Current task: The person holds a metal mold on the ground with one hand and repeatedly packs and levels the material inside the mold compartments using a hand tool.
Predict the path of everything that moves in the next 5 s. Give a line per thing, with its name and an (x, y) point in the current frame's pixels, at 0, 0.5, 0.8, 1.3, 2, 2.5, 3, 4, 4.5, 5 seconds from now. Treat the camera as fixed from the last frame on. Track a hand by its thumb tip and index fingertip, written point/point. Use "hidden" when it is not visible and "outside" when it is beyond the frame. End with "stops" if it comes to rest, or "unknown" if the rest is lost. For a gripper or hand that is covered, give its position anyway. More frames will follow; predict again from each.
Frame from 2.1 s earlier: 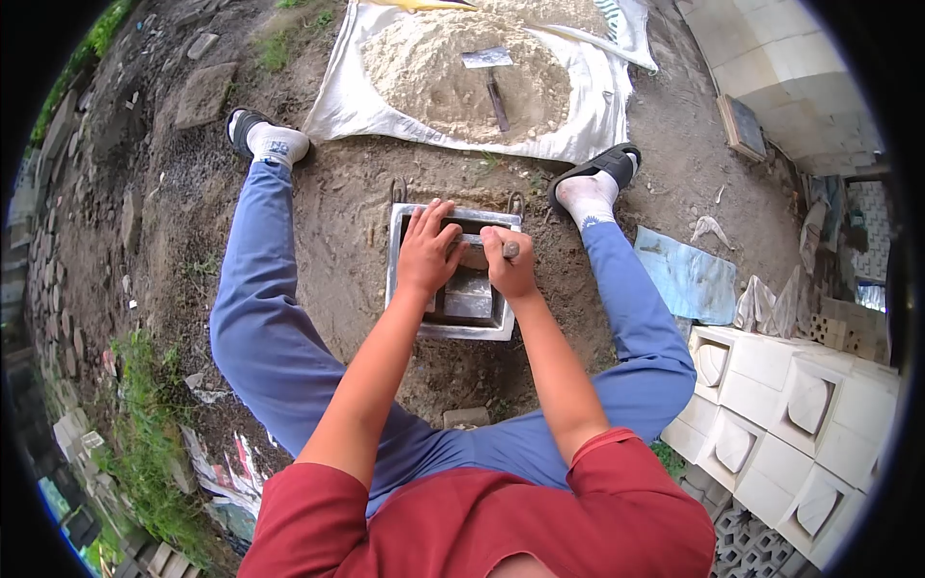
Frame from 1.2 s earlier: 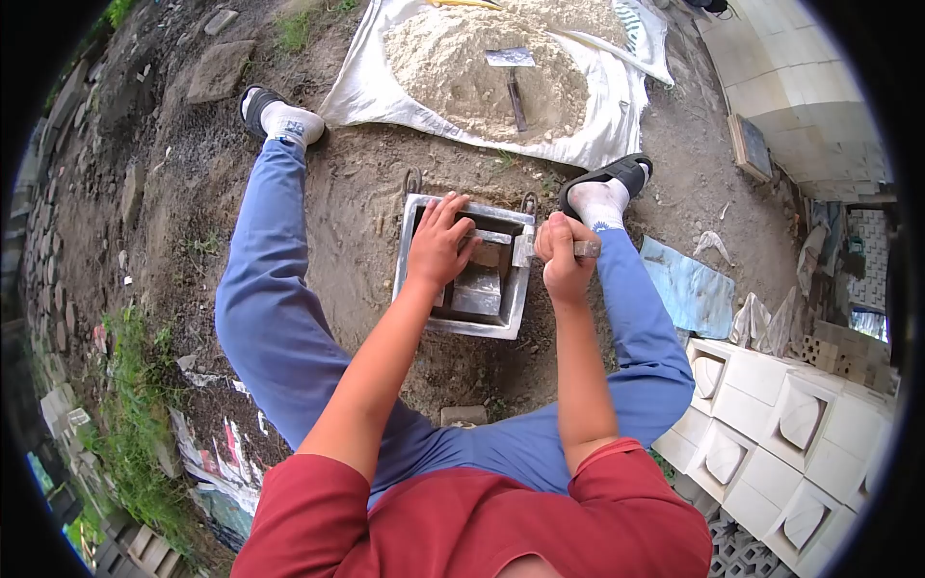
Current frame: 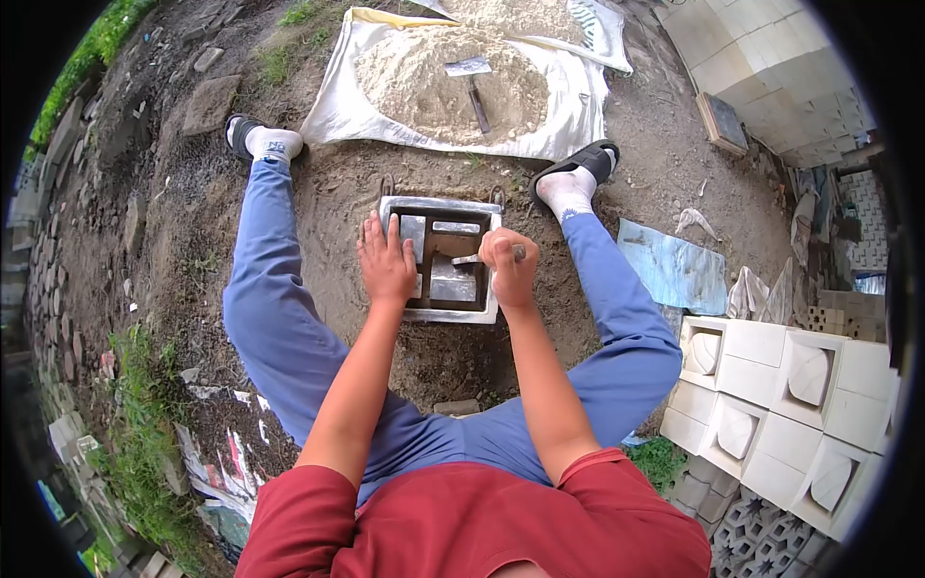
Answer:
metal tamping tool: (486, 257) (465, 230) (460, 228) (444, 251) (437, 253) (445, 244) (479, 263) (470, 268) (452, 238) (438, 250)
right hand: (501, 237)/(502, 265) (491, 242)/(483, 259) (487, 228)/(478, 251) (437, 252)/(445, 261) (432, 255)/(439, 262) (472, 242)/(466, 260) (544, 251)/(516, 276) (521, 259)/(502, 285) (501, 224)/(479, 250) (469, 245)/(466, 268)

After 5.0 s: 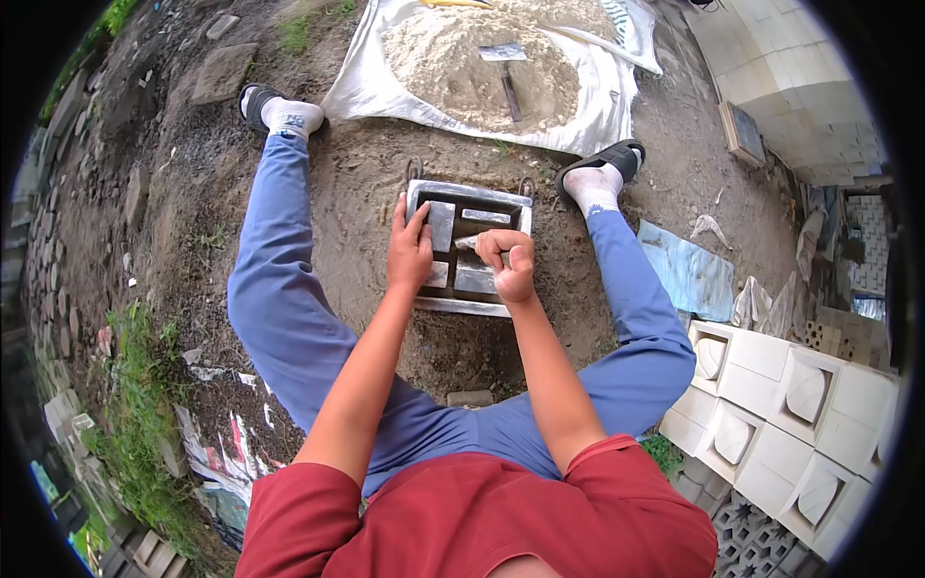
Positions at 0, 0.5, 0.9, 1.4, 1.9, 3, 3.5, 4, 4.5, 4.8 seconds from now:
metal tamping tool: (480, 246) (503, 243) (483, 248) (513, 236) (492, 252) (485, 234) (474, 248) (473, 249) (457, 293) (461, 282)
left hand: (426, 226)/(428, 203) (413, 225)/(421, 203) (403, 219)/(418, 201) (404, 223)/(416, 202) (407, 224)/(418, 203) stops
right hand: (517, 245)/(504, 264) (575, 227)/(539, 253) (511, 249)/(499, 269) (558, 238)/(532, 244) (531, 227)/(517, 252) (496, 237)/(513, 241) (477, 264)/(492, 269) (458, 259)/(474, 259) (434, 298)/(458, 302) (471, 277)/(481, 301)

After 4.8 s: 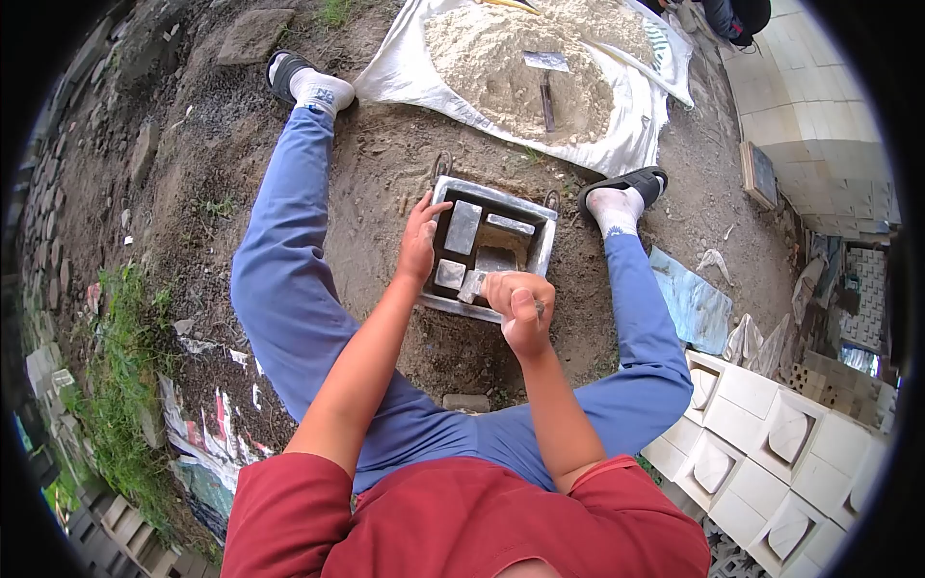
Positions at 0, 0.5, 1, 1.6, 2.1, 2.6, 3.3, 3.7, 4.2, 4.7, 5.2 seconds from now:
metal tamping tool: (494, 293) (531, 314) (531, 320) (489, 307) (469, 306) (474, 283) (444, 276) (438, 233) (439, 246) (469, 211) (508, 226)
left hand: (433, 223)/(449, 203) (435, 227)/(451, 207) (436, 227)/(450, 205) (396, 211)/(425, 191) (398, 210)/(432, 192) (375, 231)/(409, 220) (368, 242)/(400, 232) (368, 244)/(398, 234) (368, 244)/(399, 234) (373, 241)/(402, 233) (392, 231)/(403, 233)
right hand: (508, 290)/(510, 315) (584, 312)/(559, 330) (559, 309)/(546, 329) (472, 278)/(483, 309) (492, 289)/(489, 323) (526, 261)/(519, 291) (420, 271)/(427, 278) (414, 224)/(421, 235) (410, 244)/(408, 244) (453, 196)/(447, 206) (565, 202)/(569, 237)

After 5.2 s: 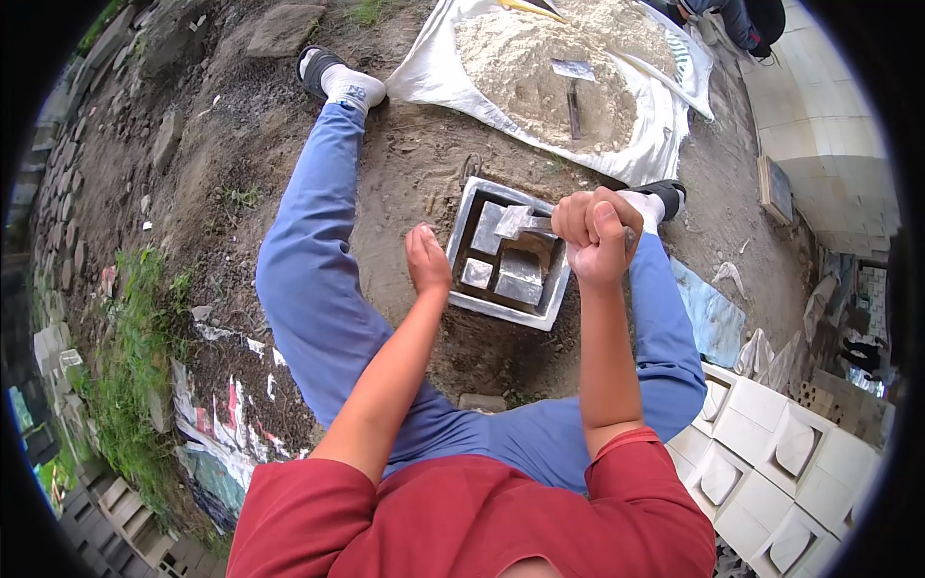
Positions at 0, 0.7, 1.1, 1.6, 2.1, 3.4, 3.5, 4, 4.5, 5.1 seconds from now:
metal tamping tool: (543, 224) (613, 263) (556, 257) (558, 244) (549, 261) (577, 274) (575, 283) (592, 277) (597, 283) (565, 272)
left hand: (421, 228)/(431, 231) (483, 242)/(463, 216) (468, 232)/(446, 214) stops
right hand: (598, 203)/(600, 237) (684, 235)/(645, 256) (578, 227)/(567, 260) (573, 218)/(570, 251) (552, 257)/(553, 276) (590, 247)/(579, 280) (587, 258)/(576, 290) (616, 247)/(595, 281) (626, 256)/(604, 289) (559, 276)/(570, 284)

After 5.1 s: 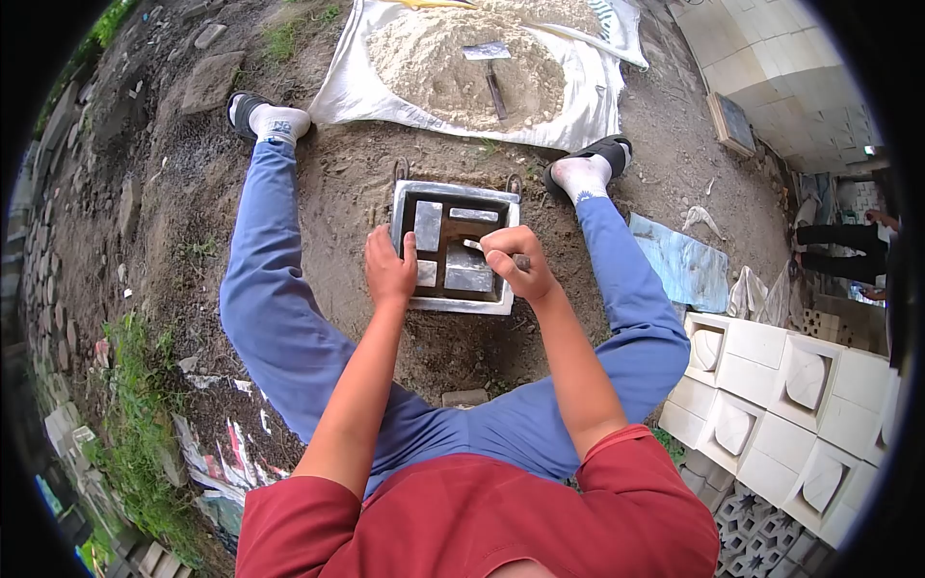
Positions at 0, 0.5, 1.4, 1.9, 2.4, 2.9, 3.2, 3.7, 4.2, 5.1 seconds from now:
metal tamping tool: (491, 251) (480, 237) (511, 252) (485, 224) (478, 203) (472, 218) (475, 208) (474, 208) (467, 221) (486, 203)
left hand: (410, 235)/(387, 226) (412, 236)/(387, 227) (420, 235)/(397, 208) stops
right hand: (484, 257)/(501, 263) (475, 229)/(477, 242) (525, 246)/(525, 264) (480, 216)/(486, 231) (528, 205)/(521, 237) (511, 209)/(504, 235) (529, 210)/(520, 240) (527, 198)/(513, 228) (494, 220)/(487, 238) (550, 190)/(523, 222)

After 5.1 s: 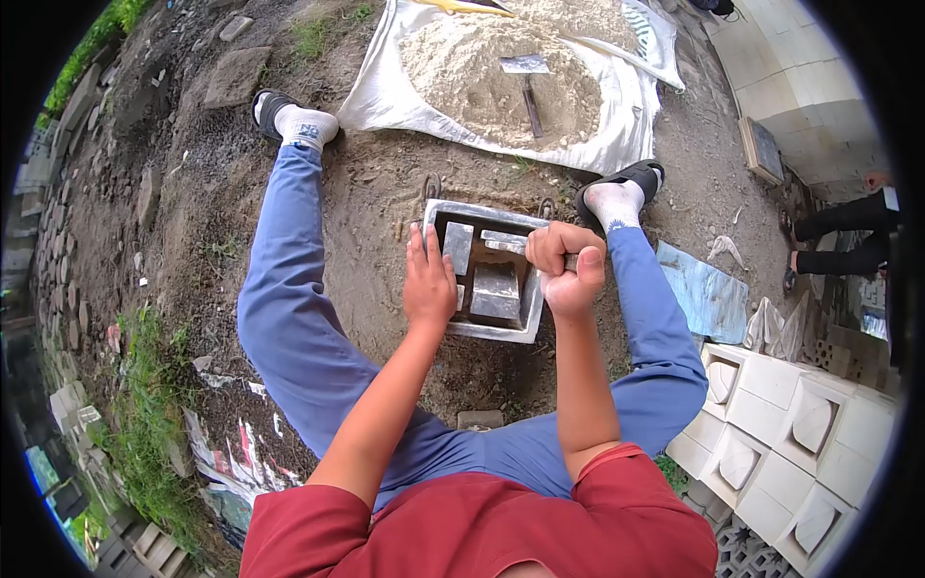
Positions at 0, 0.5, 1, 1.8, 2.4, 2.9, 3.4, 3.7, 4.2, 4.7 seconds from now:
metal tamping tool: (528, 250) (517, 256) (514, 263) (510, 256) (507, 259) (512, 260) (552, 256) (514, 256) (528, 254) (601, 286)
right hand: (597, 248)/(562, 268) (554, 246)/(544, 264) (509, 246)/(518, 267) (514, 236)/(520, 264) (506, 239)/(511, 262) (510, 240)/(516, 262) (562, 229)/(571, 269) (511, 233)/(517, 259) (526, 233)/(532, 260) (637, 265)/(626, 301)

